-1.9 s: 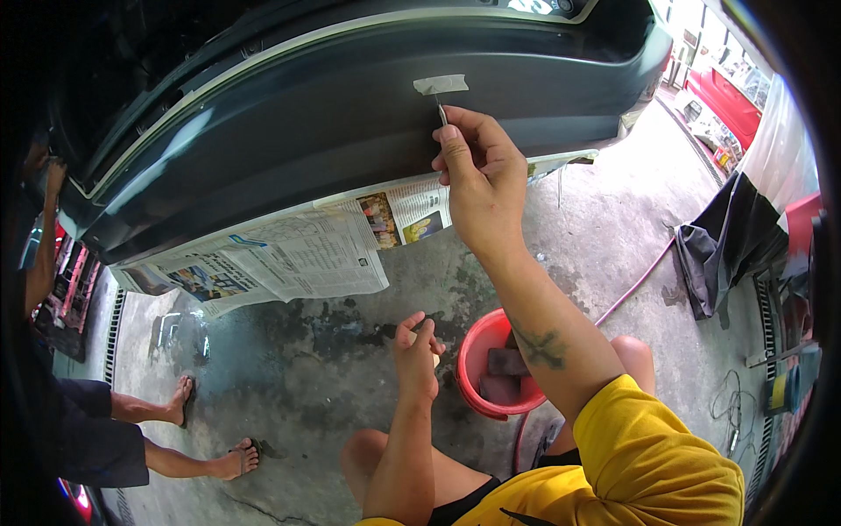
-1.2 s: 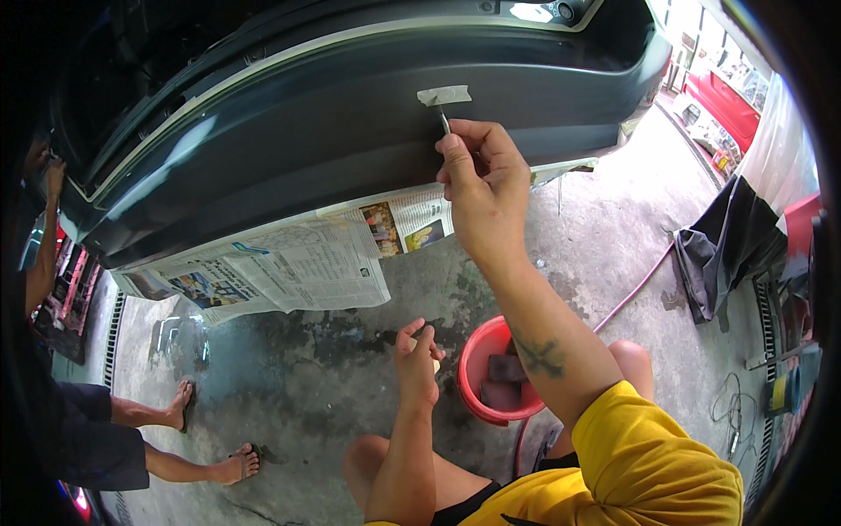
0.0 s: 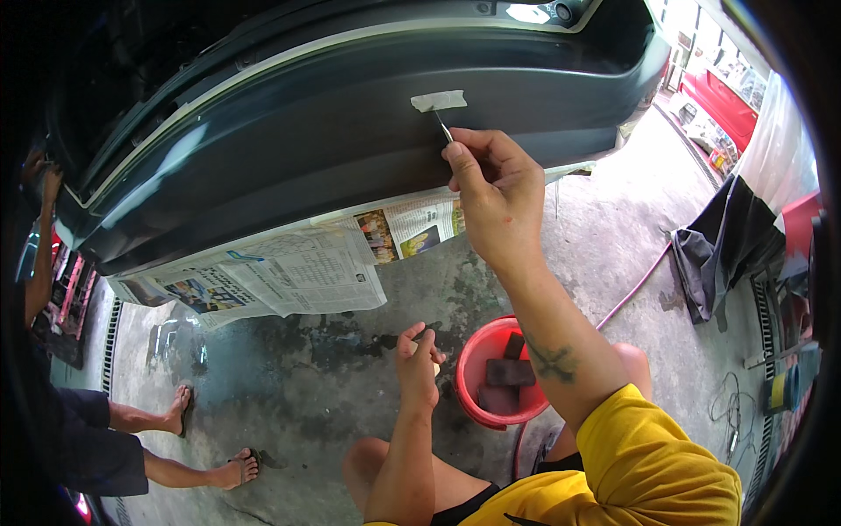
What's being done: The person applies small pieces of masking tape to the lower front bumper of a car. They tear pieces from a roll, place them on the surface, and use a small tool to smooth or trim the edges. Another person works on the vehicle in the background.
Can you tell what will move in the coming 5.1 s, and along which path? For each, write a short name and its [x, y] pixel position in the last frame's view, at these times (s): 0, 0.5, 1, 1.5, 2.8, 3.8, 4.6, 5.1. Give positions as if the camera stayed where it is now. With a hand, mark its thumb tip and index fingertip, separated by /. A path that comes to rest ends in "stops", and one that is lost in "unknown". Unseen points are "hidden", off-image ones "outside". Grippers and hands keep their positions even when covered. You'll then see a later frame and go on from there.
small metal craft knife: [445, 131] [451, 130] [455, 128] [462, 126] [465, 86] [440, 89] [436, 84] [442, 79]
roll of masking tape: [435, 368] [434, 371] [436, 370] [436, 368] hidden [428, 344] stops
right hand: [451, 147]/[449, 143] [463, 145]/[462, 138] [471, 144]/[471, 134] [479, 139]/[479, 131] [508, 74]/[469, 65] [489, 73]/[453, 68] [476, 68]/[441, 63] [484, 71]/[453, 61]

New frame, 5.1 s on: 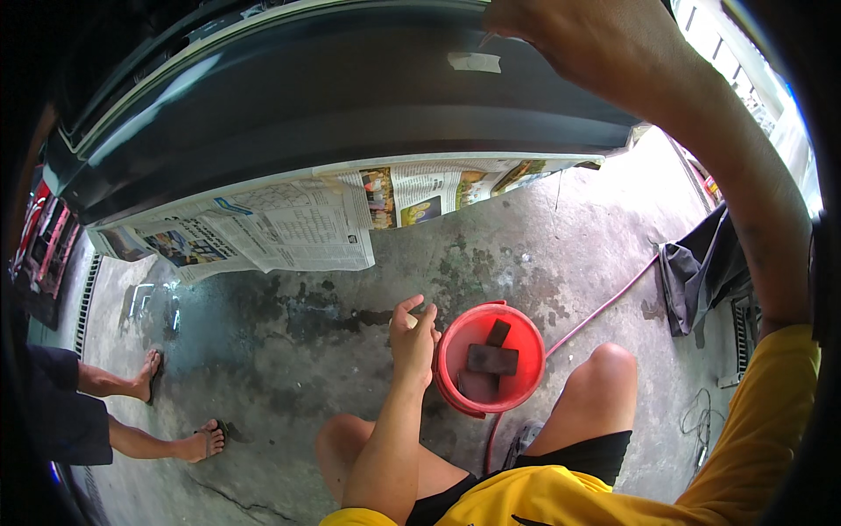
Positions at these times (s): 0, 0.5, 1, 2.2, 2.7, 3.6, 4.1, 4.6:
small metal craft knife: [486, 38] [503, 44] [508, 51] [516, 70] [517, 75] [554, 285] [530, 277] [521, 284]
roll of masking tape: [413, 321] hidden hidden hidden hidden [330, 156] [358, 170] [360, 151]
left hand: [433, 306]/[423, 299] [433, 304]/[423, 297] [431, 306]/[421, 299] [428, 307]/[419, 300] [428, 308]/[418, 300] [424, 90]/[406, 64] [420, 82]/[405, 73] [420, 82]/[410, 91]
right hand: [529, 39]/[501, 24] [544, 55]/[523, 39] [548, 66]/[532, 49] [548, 91]/[538, 74] [540, 91]/[541, 84] [555, 287]/[554, 291] [530, 276]/[531, 278] [519, 278]/[520, 281]

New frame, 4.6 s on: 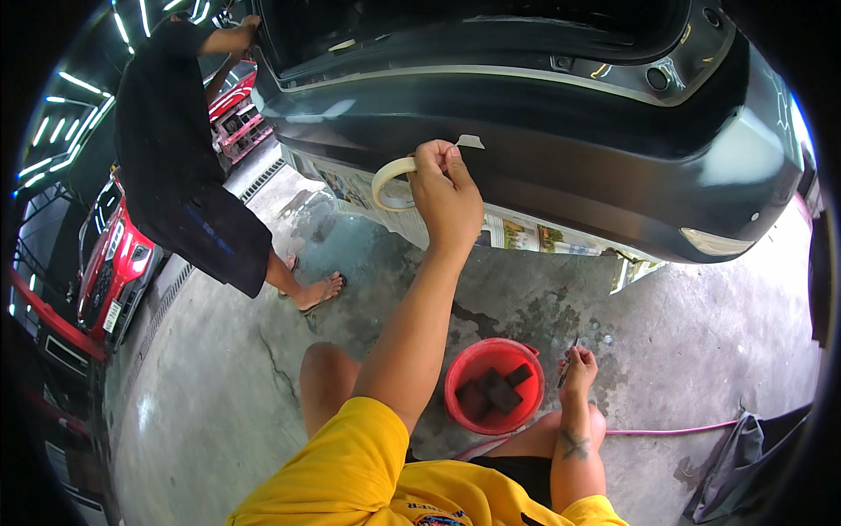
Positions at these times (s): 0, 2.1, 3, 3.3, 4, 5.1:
small metal craft knife: [572, 352] [564, 353] [574, 372] [599, 372] stops
roll of masking tape: [397, 184] [371, 192] hidden hidden [414, 146] [424, 148]
left hand: [451, 148]/[449, 152] [415, 172]/[406, 182] [557, 343]/[553, 342] [483, 238]/[484, 235] [465, 144]/[458, 141] [466, 142]/[457, 137]
right hand: [573, 347]/[574, 350] [565, 352]/[565, 354] [559, 358]/[557, 345] [604, 352]/[599, 358] [595, 358]/[611, 353] [596, 359]/[611, 355]

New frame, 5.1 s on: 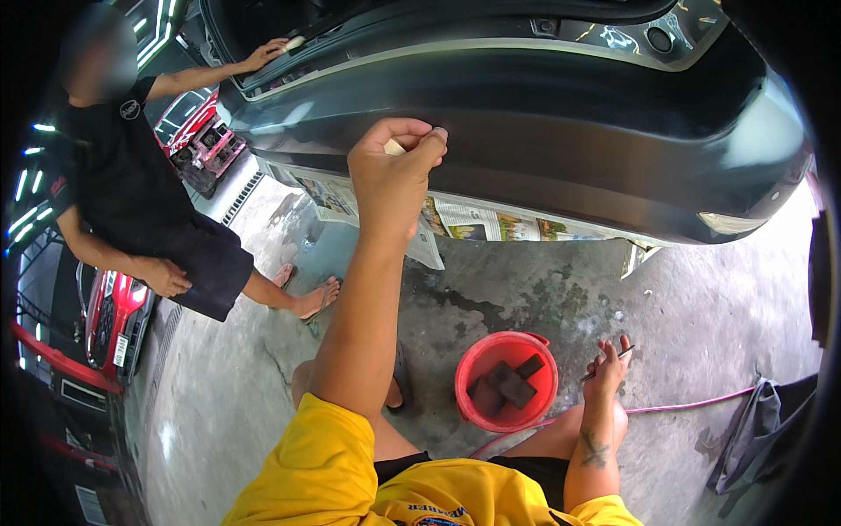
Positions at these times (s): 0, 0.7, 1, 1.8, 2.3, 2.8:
small metal craft knife: [612, 360] [596, 369] [602, 359] [572, 292] [488, 209] [510, 134]
roll of masking tape: [394, 147] [395, 145] [374, 166] [420, 293] [469, 328] [475, 329]
left hand: [442, 133]/[431, 128] [441, 132]/[430, 131] [431, 148]/[423, 140] [477, 318]/[476, 296] [502, 344]/[507, 340] [507, 352]/[514, 346]
right hand: [609, 343]/[624, 336] [596, 348]/[608, 340] [601, 356]/[600, 344] [566, 305]/[573, 290] [477, 217]/[494, 204] [463, 128]/[513, 131]

